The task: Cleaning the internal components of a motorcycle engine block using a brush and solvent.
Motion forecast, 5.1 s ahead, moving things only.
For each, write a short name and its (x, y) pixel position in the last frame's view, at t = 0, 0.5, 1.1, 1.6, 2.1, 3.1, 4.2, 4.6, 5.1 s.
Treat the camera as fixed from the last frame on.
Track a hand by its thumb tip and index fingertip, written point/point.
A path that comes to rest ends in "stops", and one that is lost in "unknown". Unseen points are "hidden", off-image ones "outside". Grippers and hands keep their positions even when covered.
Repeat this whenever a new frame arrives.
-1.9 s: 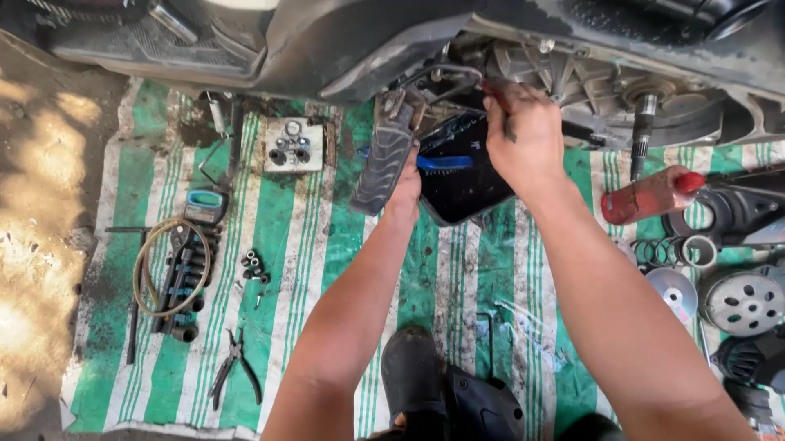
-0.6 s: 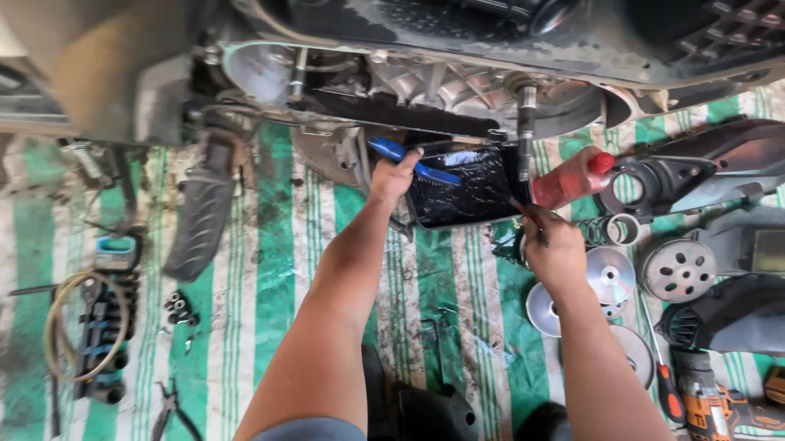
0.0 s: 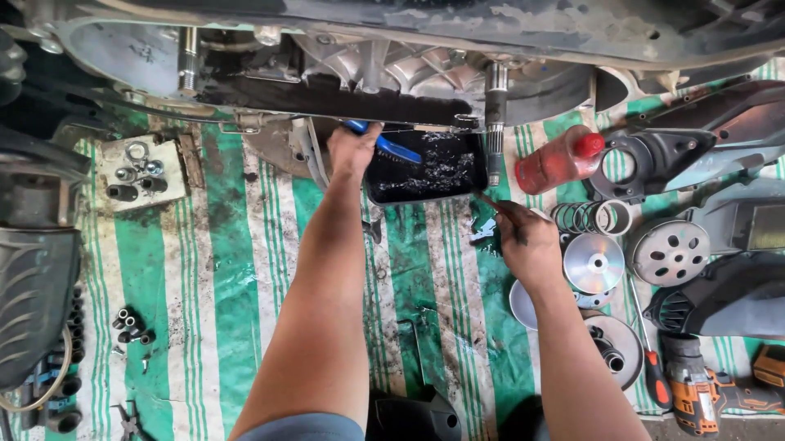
black plastic tray: (426, 165) (421, 169) (315, 240) stops
blue scrub brush: (381, 142) (367, 151) (84, 343) stops
red-handled paintbrush: (493, 205) (467, 197) (457, 199) (255, 94) (180, 80) (241, 118) (460, 201) (453, 187) (388, 164)
left hand: (375, 124)/(366, 135) (366, 125)/(353, 136) (381, 289)/(366, 241) outside/(293, 360) outside outside outside outside outside
right hand: (498, 216)/(497, 204) (468, 209)/(465, 194) (453, 210)/(453, 200) (279, 126)/(256, 80) (199, 106)/(182, 74) (259, 136)/(249, 107) (487, 218)/(476, 206) (450, 197)/(448, 184) (409, 198)/(406, 174)

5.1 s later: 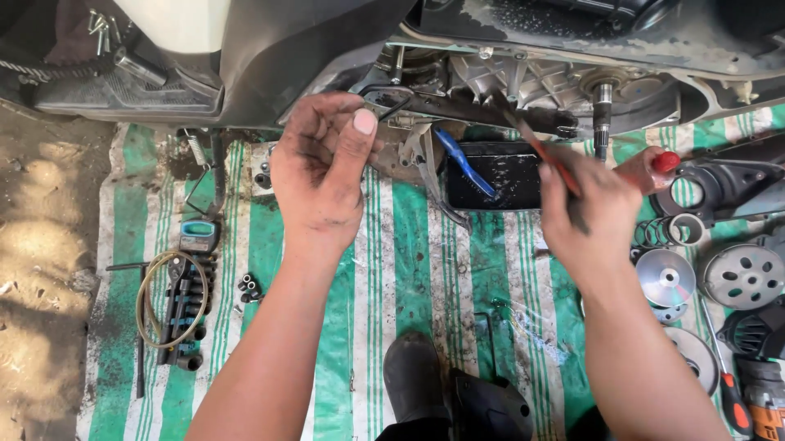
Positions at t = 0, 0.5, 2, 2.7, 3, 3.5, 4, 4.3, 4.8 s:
red-handled paintbrush: (535, 143) (463, 88) (429, 142) (537, 198) (547, 204) (498, 121) (477, 119) (529, 192) (540, 204)
left hand: (366, 120)/(358, 109) (360, 124)/(359, 114) (348, 121)/(349, 110) (349, 117)/(345, 107) (357, 119)/(355, 109) (367, 125)/(364, 114) (363, 116)/(365, 103) stops
right hand: (550, 166)/(545, 152) (471, 87)/(460, 83) (436, 149)/(424, 143) (542, 198)/(535, 197) (550, 213)/(545, 199) (500, 127)/(485, 108) (473, 119)/(464, 115) (541, 202)/(534, 194) (538, 214)/(536, 206)

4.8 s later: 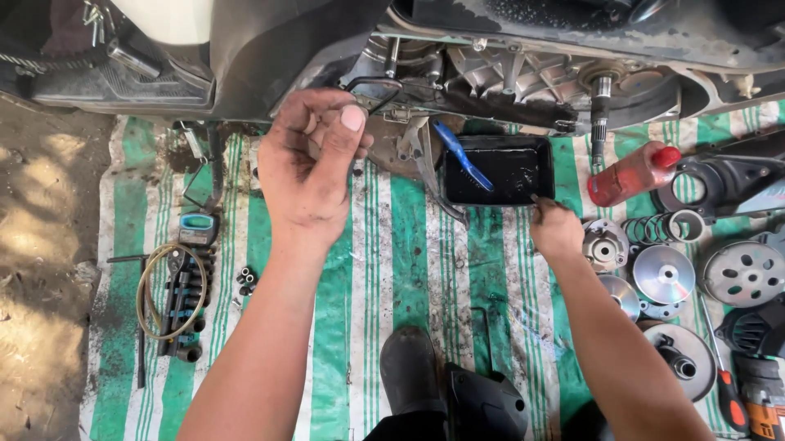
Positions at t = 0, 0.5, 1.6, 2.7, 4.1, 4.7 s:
red-handled paintbrush: (538, 202) (502, 117) (461, 75) (490, 103) (487, 133) (533, 201)
right hand: (536, 212)/(534, 204) (507, 137)/(503, 121) (453, 76)/(450, 68) (487, 102)/(481, 99) (495, 149)/(494, 135) (535, 209)/(532, 202)

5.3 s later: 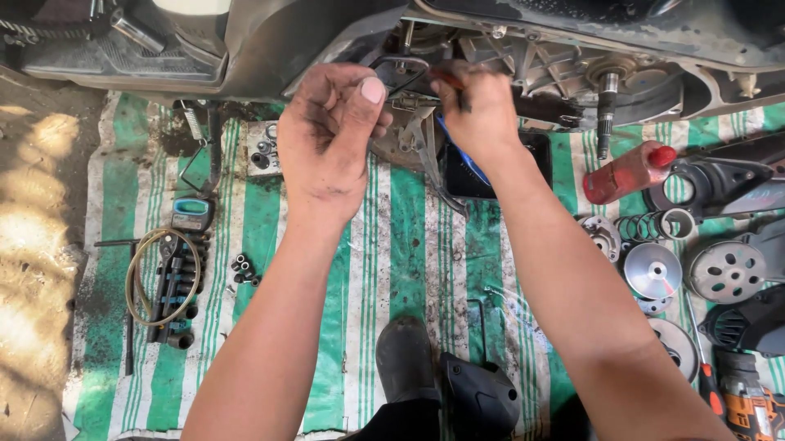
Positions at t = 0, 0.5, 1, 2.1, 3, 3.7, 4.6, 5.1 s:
black plastic tray: (478, 174) (478, 174) (478, 174) (478, 174) (478, 174) (520, 159) (555, 196) (555, 178)
blue scrub brush: (466, 157) (466, 157) (466, 157) (466, 157) (466, 157) (466, 157) (488, 166) (482, 177)
red-handled paintbrush: (449, 80) (479, 123) (478, 104) (500, 73) (543, 181) (546, 209) (582, 203) (583, 204)
left hand: (374, 92)/(373, 84) (372, 89)/(371, 83) (377, 94)/(374, 89) (379, 87)/(375, 80) (379, 102)/(372, 87) (373, 113)/(365, 104) (455, 140)/(444, 127) (475, 152)/(445, 166)
right hand: (439, 80)/(430, 74) (480, 125)/(476, 120) (477, 108)/(477, 95) (500, 99)/(500, 60) (554, 176)/(551, 182) (555, 198)/(558, 198) (594, 191)/(594, 184) (588, 193)/(591, 188)

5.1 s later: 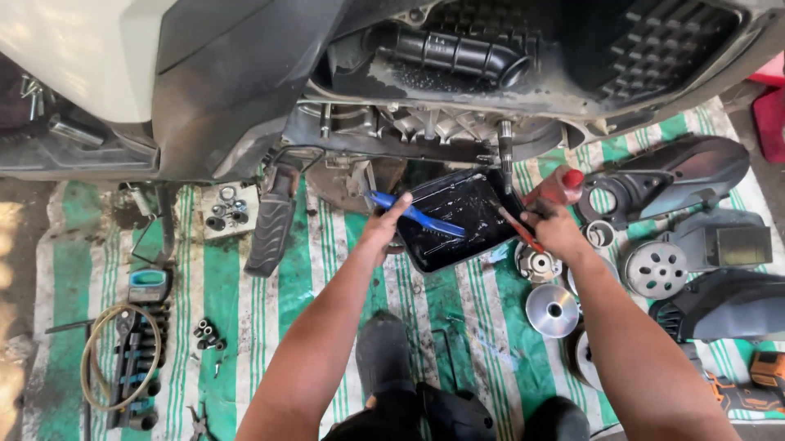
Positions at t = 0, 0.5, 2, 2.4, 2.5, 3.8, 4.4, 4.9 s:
black plastic tray: (456, 219) (444, 204) stops
blue scrub brush: (418, 216) (407, 203) (403, 202) (408, 206) stops
red-handled paintbrush: (518, 227) (497, 204) (515, 223) (489, 216) (491, 209) (482, 211) (584, 153) (492, 213)
left hand: (411, 193)/(391, 206) (397, 189)/(390, 195) (395, 186)/(385, 195) (399, 189)/(389, 197) stops
right hand: (519, 216)/(522, 212) (507, 218)/(514, 208) (528, 254)/(519, 233) (492, 239)/(489, 221) (499, 240)/(493, 217) (481, 230)/(478, 210) (594, 182)/(593, 154) (497, 244)/(494, 222)

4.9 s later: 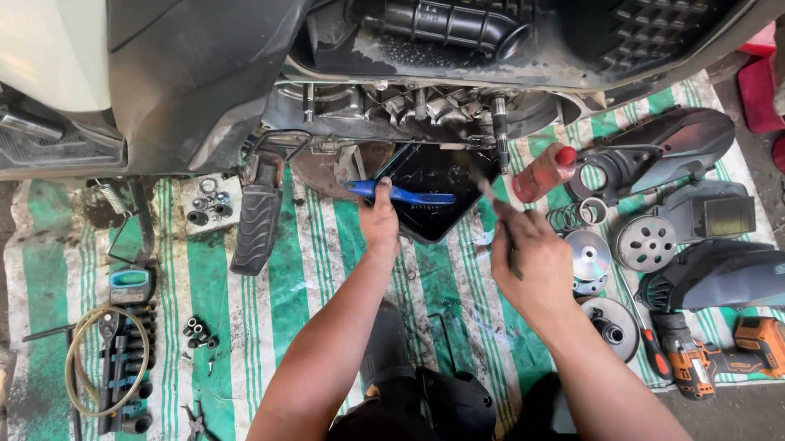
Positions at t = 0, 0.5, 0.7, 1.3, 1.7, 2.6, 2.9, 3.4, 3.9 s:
red-handled paintbrush: (489, 195) (476, 177) (521, 132) (552, 169) (485, 187) (463, 122) (472, 158) (452, 167) (448, 127)
right hand: (495, 227)/(491, 204) (486, 214)/(481, 197) (523, 147)/(517, 134) (537, 178)/(536, 170) (483, 205)/(481, 187) (456, 150)/(453, 134) (464, 186)/(458, 177) (460, 202)/(455, 183) (447, 150)/(445, 141)

